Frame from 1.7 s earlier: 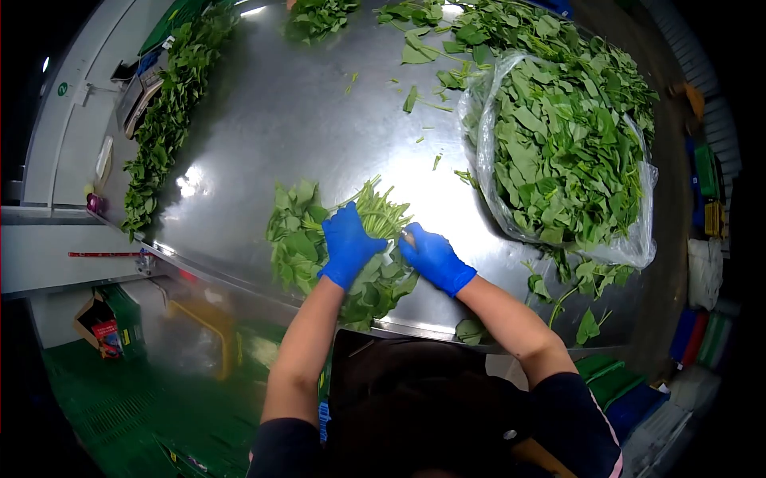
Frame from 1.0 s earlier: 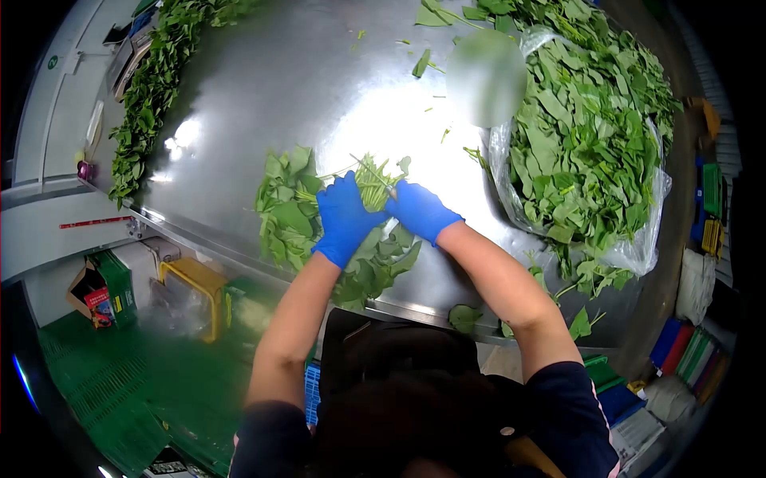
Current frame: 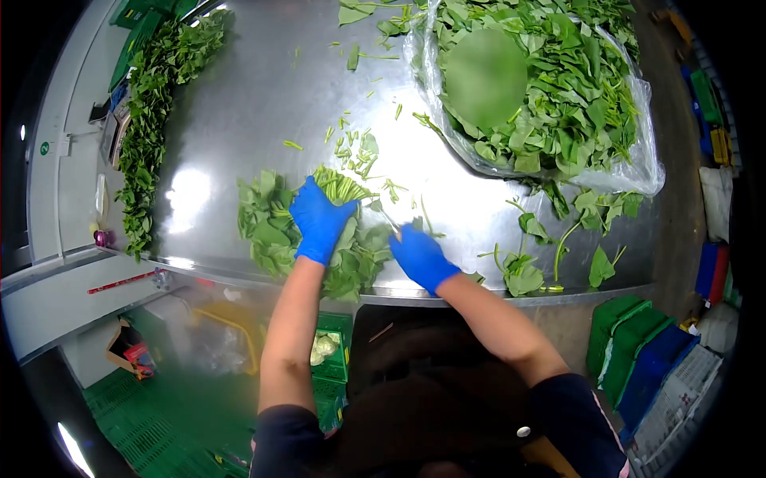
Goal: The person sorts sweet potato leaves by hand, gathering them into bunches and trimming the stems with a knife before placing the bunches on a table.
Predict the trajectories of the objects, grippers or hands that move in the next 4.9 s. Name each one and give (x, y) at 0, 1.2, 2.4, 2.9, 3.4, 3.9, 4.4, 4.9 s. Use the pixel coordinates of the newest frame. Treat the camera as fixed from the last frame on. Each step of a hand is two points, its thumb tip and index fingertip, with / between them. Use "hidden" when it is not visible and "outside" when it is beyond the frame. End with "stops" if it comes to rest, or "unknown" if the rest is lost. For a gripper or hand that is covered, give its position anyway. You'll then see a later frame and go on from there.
knife with wooden handle: (393, 225) (497, 217) stops
large bunch of sweet potato leaves: (314, 229) (298, 229) (306, 238) (325, 237) (333, 243) (239, 221) (327, 194) (254, 193)
left hand: (355, 202)/(316, 182) (263, 194)/(269, 176) (288, 258)/(305, 251) (306, 263)/(321, 251) (314, 254)/(329, 246) (229, 240)/(241, 233) (294, 223)/(309, 204) (218, 216)/(220, 186)
right hand: (395, 237)/(401, 238) (362, 256)/(386, 234) (309, 283)/(317, 265) (337, 268)/(342, 259) (350, 262)/(351, 253) (243, 216)/(244, 216) (356, 238)/(361, 224) (366, 240)/(361, 198)

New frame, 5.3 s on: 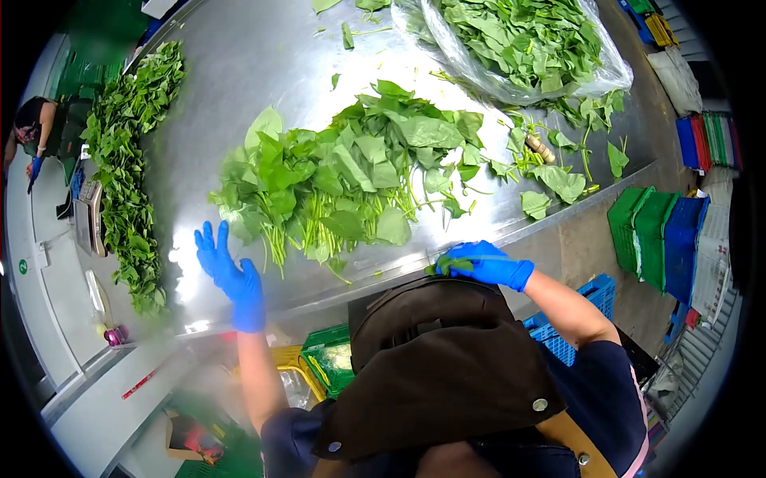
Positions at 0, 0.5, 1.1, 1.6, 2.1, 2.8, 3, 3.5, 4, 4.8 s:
large bunch of sweet potato leaves: (333, 182) (329, 178) (316, 175) (342, 154) (327, 172) stops
small bunch of sweet potato shoots: hidden hidden hidden hidden (479, 111) (402, 170) (389, 161) (402, 145) (361, 167) (433, 145)
leafy sweet potato shoot: hidden hidden hidden hidden hidden hidden hidden hidden (469, 104) (463, 151)
left hand: (239, 260)/(226, 223) (412, 203)/(432, 180) (354, 184)/(374, 154) (373, 197)/(379, 171) (477, 164)/(469, 156) (424, 210)/(431, 212) (419, 201)/(418, 201) (425, 191)/(427, 189) (388, 191)/(394, 191) (463, 173)/(465, 162)
right hand: (453, 272)/(439, 261) (425, 206)/(422, 185) (432, 264)/(426, 251) (497, 145)/(496, 136) (508, 182)/(509, 165) (503, 174)/(479, 171) (495, 186)/(474, 170) (508, 170)/(490, 163) (462, 139)/(460, 156) (487, 208)/(484, 225)

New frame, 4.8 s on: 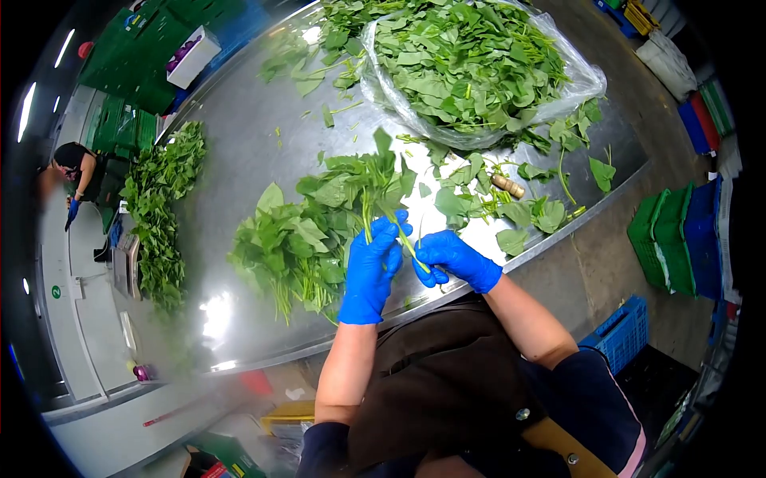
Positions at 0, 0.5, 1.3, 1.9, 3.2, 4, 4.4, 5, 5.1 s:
small bunch of sweet potato shoots: (363, 206) (357, 206) (262, 260) (271, 259) (248, 256) (300, 241) (337, 216) (275, 232) (252, 238)
leafy sweet potato shoot: (390, 206) (407, 182) hidden hidden hidden hidden hidden hidden hidden
leafy sweet potato shoot: hidden hidden hidden hidden (393, 219) (384, 189) (382, 184) (266, 211) (246, 209)
left hand: (388, 224)/(397, 215) (413, 228)/(401, 215) (256, 267)/(268, 274) (289, 264)/(298, 251) (270, 269)/(274, 268) (349, 250)/(350, 246) (380, 241)/(385, 233) (305, 245)/(309, 234) (281, 252)/(284, 240)
right hand: (421, 251)/(422, 266) (416, 220)/(417, 207) (415, 234)/(408, 235) (404, 248)/(403, 260) (456, 207)/(460, 232) (395, 276)/(407, 275) (398, 281)/(409, 269) (457, 194)/(441, 191) (482, 170)/(461, 165)

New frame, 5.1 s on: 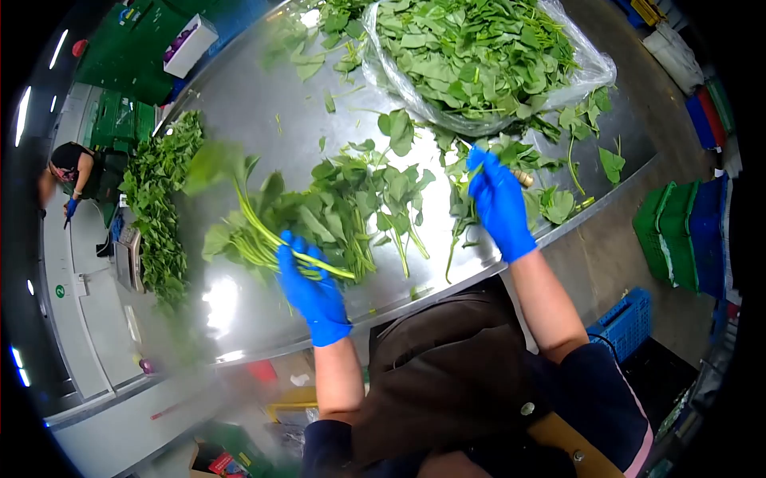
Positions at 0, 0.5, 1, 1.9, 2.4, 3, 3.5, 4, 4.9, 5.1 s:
small bunch of sweet potato shoots: (251, 233) (260, 248) (325, 217) (361, 202) (339, 203) (271, 227) (274, 229) (345, 214) (265, 254) (229, 283)
leafy sweet potato shoot: (395, 221) (390, 212) (376, 205) hidden hidden hidden hidden hidden hidden hidden
leafy sweet potato shoot: hidden hidden hidden hidden (406, 201) (406, 201) (402, 197) (386, 199) hidden hidden
left hand: (281, 247)/(284, 234) (275, 258)/(280, 260) (376, 241)/(371, 230) (402, 235)/(398, 230) (383, 237)/(385, 228) (298, 248)/(307, 236) (295, 254)/(302, 245) (395, 239)/(385, 225) (296, 275)/(301, 265) (241, 298)/(244, 284)
right hand: (492, 159)/(470, 154) (396, 268)/(410, 264) (404, 273)/(411, 267) (418, 228)/(412, 233) (407, 224)/(393, 225) (507, 164)/(495, 155) (402, 247)/(410, 248) (411, 266)/(419, 260) (426, 211)/(410, 216) (404, 254)/(401, 256)

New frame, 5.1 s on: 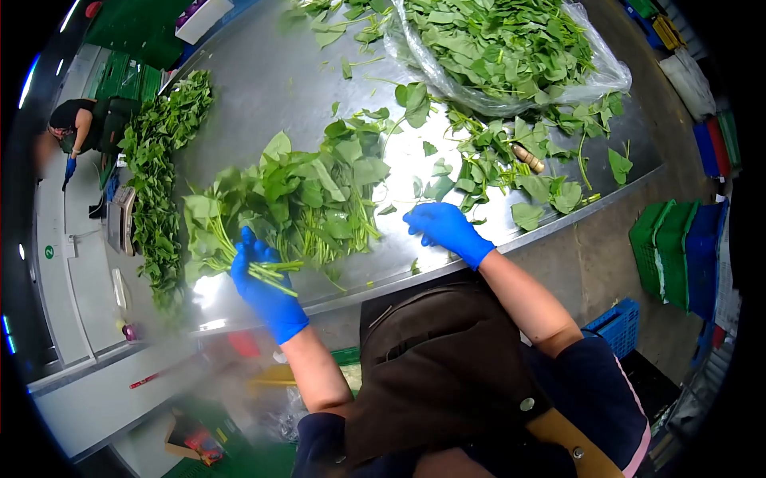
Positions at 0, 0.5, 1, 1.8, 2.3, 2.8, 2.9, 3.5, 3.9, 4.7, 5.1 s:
small bunch of sweet potato shoots: (225, 233) (238, 242) (262, 210) (328, 175) (231, 224) (239, 241) (237, 238) (288, 200) (294, 187) (326, 177) (235, 206)
leafy sweet potato shoot: (359, 179) (346, 181) (344, 158) (377, 138) hidden hidden hidden hidden hidden hidden hidden
leafy sweet potato shoot: hidden hidden hidden hidden (374, 174) (375, 173) (377, 172) (396, 136) (408, 119) (353, 153) hidden
left hand: (237, 250)/(241, 236) (250, 268)/(257, 262) (321, 220)/(315, 220) (385, 210)/(368, 207) (277, 244)/(263, 232) (245, 278)/(243, 260) (244, 279)/(245, 264) (340, 222)/(331, 219) (349, 212)/(345, 207) (379, 212)/(364, 207) (277, 227)/(267, 216)
right hand: (413, 221)/(409, 223) (377, 235)/(380, 239) (393, 240)/(389, 236) (393, 197)/(385, 194) (433, 159)/(450, 153) (376, 236)/(390, 238) (376, 237)/(390, 236) (408, 226)/(409, 223) (429, 209)/(432, 206) (387, 202)/(379, 191) (439, 156)/(421, 152)

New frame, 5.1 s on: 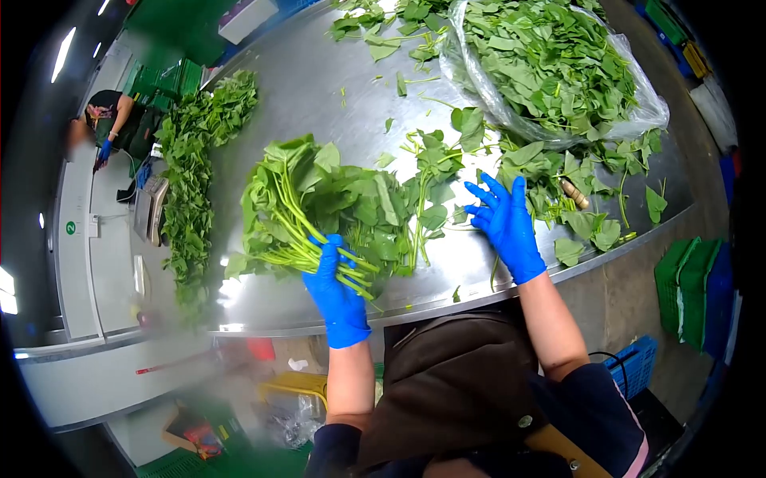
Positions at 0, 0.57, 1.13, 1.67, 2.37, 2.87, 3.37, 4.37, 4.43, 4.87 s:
small bunch of sweet potato shoots: (287, 217) (282, 239) (305, 240) (364, 224) (378, 220) (314, 225) (333, 218) (318, 220) (328, 212) (367, 212)
leafy sweet potato shoot: (421, 201) (422, 203) (432, 196) (403, 215) (400, 206) hidden hidden hidden hidden hidden
leafy sweet potato shoot: hidden hidden hidden (437, 179) (437, 179) (437, 179) (437, 179) (439, 158) (421, 151) (397, 165)
left hand: (331, 245)/(320, 232) (283, 275)/(293, 247) (336, 269)/(337, 250) (419, 250)/(407, 234) (424, 255)/(405, 227) (361, 242)/(348, 221) (370, 250)/(365, 228) (369, 238)/(363, 231) (387, 235)/(379, 227) (425, 241)/(415, 229)
right hand: (499, 188)/(480, 181) (408, 259)/(429, 261) (432, 258)/(441, 265) (446, 285)/(460, 279) (448, 283)/(436, 246) (517, 183)/(499, 178) (421, 250)/(408, 260) (452, 247)/(460, 243) (450, 250)/(457, 244) (448, 268)/(452, 260)

